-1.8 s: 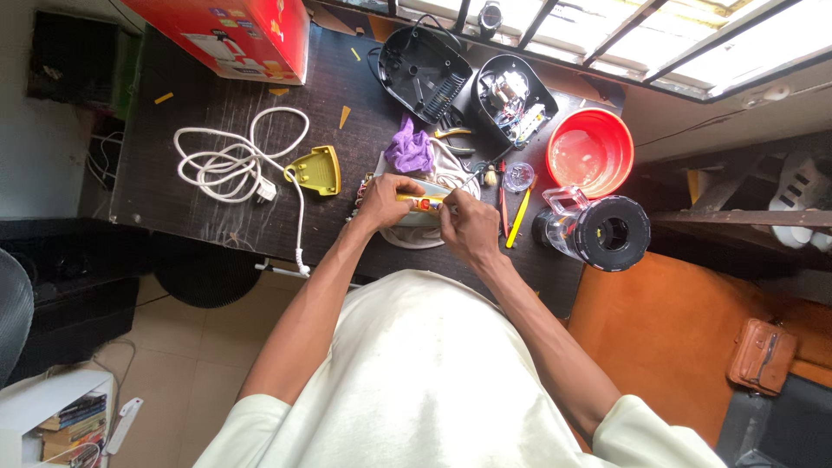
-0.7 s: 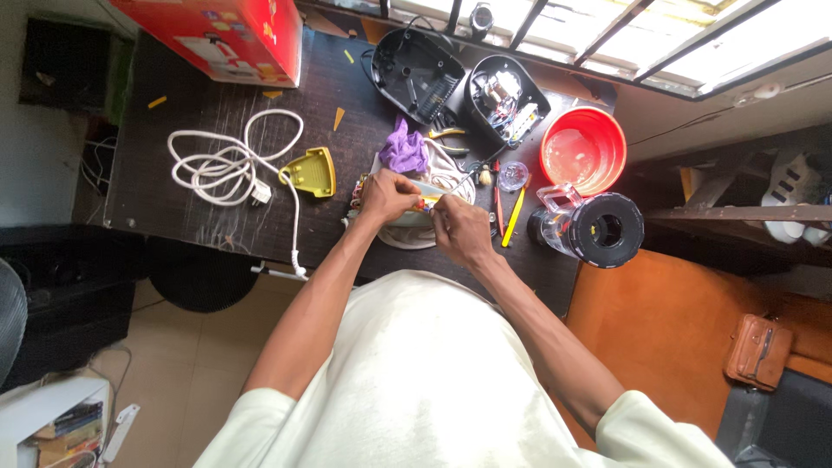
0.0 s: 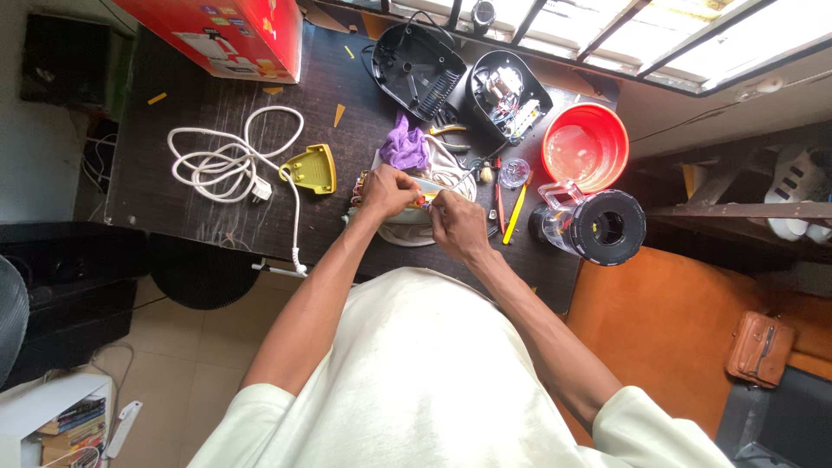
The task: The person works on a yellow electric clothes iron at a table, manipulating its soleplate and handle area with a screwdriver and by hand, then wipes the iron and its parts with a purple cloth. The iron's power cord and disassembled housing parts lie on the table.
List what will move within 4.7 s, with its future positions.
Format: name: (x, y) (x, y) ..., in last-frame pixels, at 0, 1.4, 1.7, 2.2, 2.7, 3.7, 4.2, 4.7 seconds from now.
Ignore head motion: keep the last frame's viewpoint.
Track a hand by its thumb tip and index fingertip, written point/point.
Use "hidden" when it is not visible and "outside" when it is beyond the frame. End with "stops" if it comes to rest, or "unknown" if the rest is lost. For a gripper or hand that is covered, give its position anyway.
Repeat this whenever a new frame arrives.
black-handled screwdriver: (430, 205) (441, 200) (452, 200) (440, 205) stops
right hand: (432, 209)/(438, 207) (435, 209)/(433, 195) (441, 204)/(448, 189) (433, 205)/(434, 198) stops

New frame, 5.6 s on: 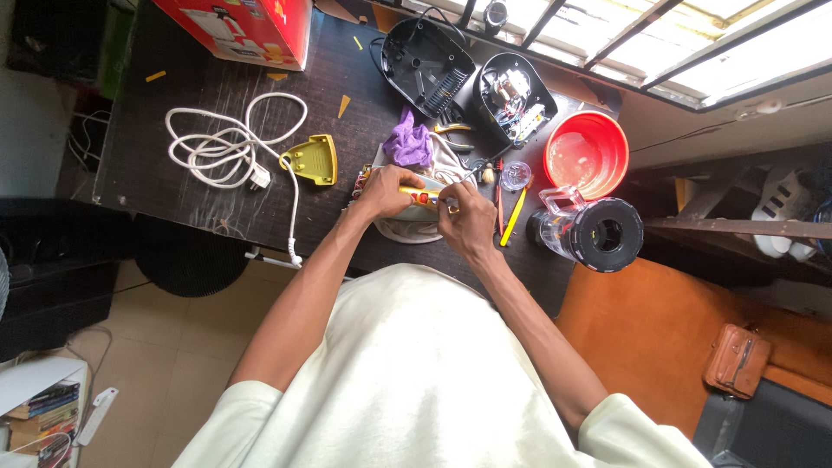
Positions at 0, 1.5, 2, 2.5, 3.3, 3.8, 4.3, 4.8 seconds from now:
black-handled screwdriver: (449, 203) (433, 199) (437, 201) (440, 201) (437, 198) (439, 201) (433, 206) (434, 190)
right hand: (442, 203)/(444, 199) (432, 201)/(431, 191) (432, 202)/(433, 194) (431, 201)/(434, 195) (430, 201)/(428, 194) (430, 203)/(429, 198) (431, 212)/(425, 196) (424, 197)/(432, 193)

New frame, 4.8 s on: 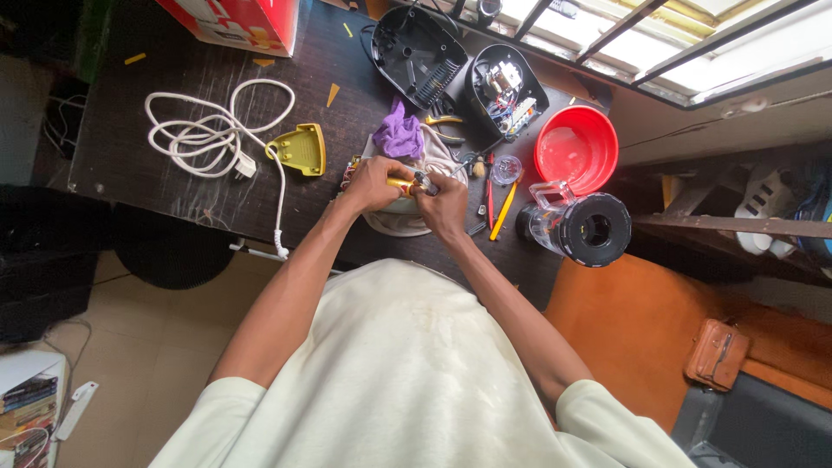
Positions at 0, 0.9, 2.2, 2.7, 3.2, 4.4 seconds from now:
black-handled screwdriver: (424, 182) (467, 173) (447, 199) (436, 199) (428, 180) (437, 189)
right hand: (414, 189)/(422, 185) (460, 164)/(446, 173) (428, 192)/(430, 187) (420, 191)/(421, 185) (414, 180)/(421, 189) (421, 183)/(425, 180)

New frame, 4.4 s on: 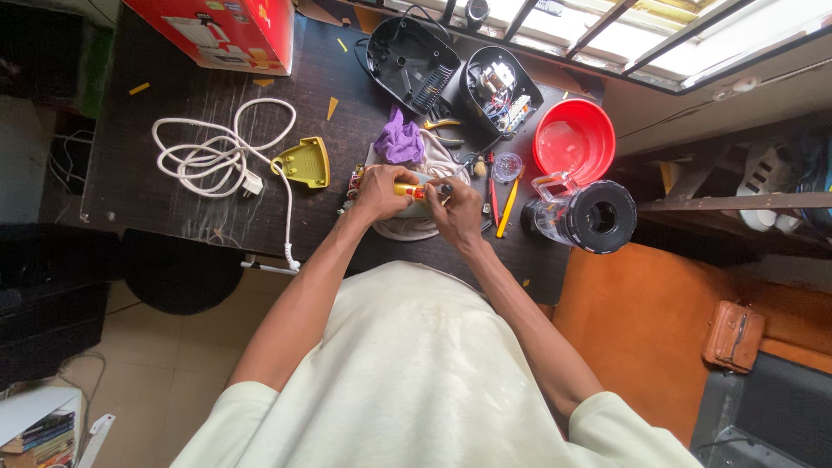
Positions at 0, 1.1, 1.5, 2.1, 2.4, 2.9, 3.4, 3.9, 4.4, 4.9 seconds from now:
black-handled screwdriver: (443, 190) (445, 182) (445, 187) (447, 190) (433, 187) (423, 195) (454, 188) (452, 189) (461, 190) (451, 193)
left hand: (413, 197)/(415, 180) (418, 218)/(417, 213) (422, 238)/(413, 197) (439, 248)/(420, 208) (439, 248)/(439, 241) (442, 248)/(439, 234) (438, 238)/(423, 197) (435, 236)/(416, 201) (428, 233)/(411, 198) (431, 235)/(417, 202)
right hand: (428, 186)/(431, 183) (427, 180)/(427, 176) (425, 186)/(426, 180) (432, 193)/(431, 189) (422, 195)/(420, 189) (419, 200)/(415, 195) (438, 187)/(437, 181) (433, 192)/(432, 186) stops

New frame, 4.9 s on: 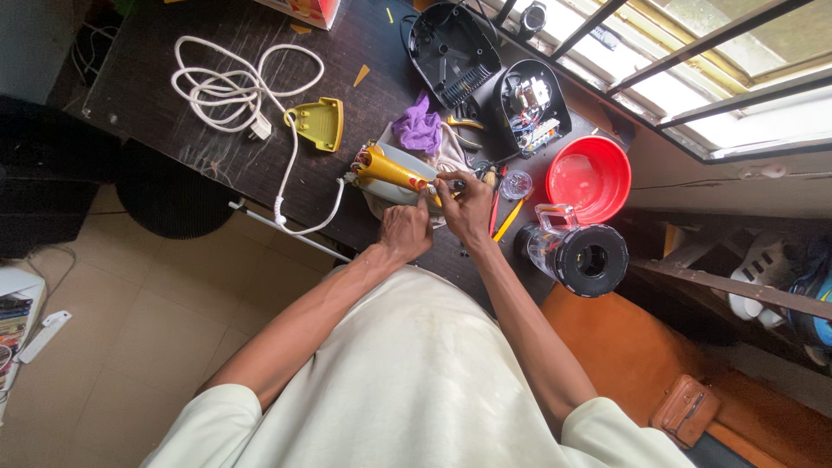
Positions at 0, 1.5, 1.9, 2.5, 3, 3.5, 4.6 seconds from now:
black-handled screwdriver: (456, 186) (446, 190) (437, 181) (467, 193) (454, 193) stops
left hand: (424, 223)/(419, 186) (419, 180)/(420, 174) (425, 185)/(420, 173) (423, 180)/(423, 175) (421, 178)/(421, 175) (418, 166)/(418, 172) (413, 172)/(415, 173)

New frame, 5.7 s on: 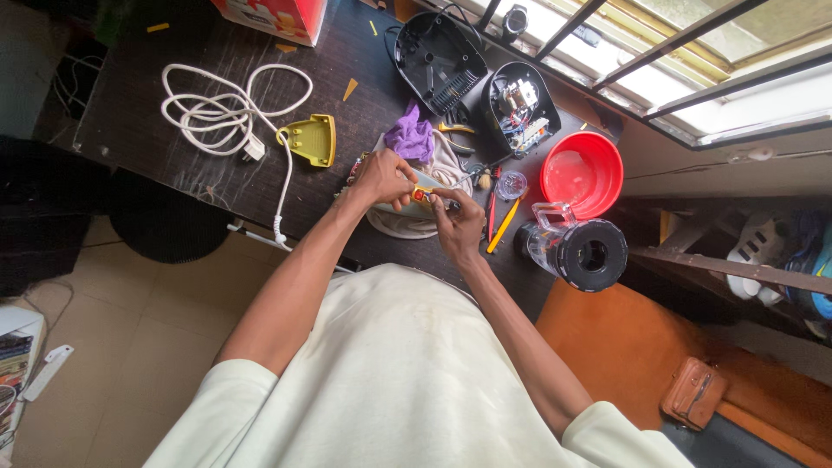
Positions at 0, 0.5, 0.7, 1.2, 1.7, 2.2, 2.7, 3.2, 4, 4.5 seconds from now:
black-handled screwdriver: (450, 203) (446, 198) (439, 194) (460, 201) (462, 206) (451, 200) (439, 198) (429, 190) (437, 192) (443, 191)
left hand: (409, 186)/(411, 181) (410, 184)/(411, 181) (410, 185)/(411, 181) (407, 186)/(407, 178) (432, 243)/(411, 191) (432, 252)/(412, 196) (434, 250)/(427, 242) (430, 249)/(426, 233) (435, 255)/(425, 244) (430, 251)/(424, 237)
right hand: (434, 198)/(435, 192) (429, 191)/(431, 187) (423, 189)/(426, 185) (442, 192)/(445, 190) (443, 197)/(443, 192) (433, 195)/(433, 191) (425, 196)/(427, 193) (416, 189)/(425, 192) (422, 194)/(423, 192) (426, 190)/(424, 189)

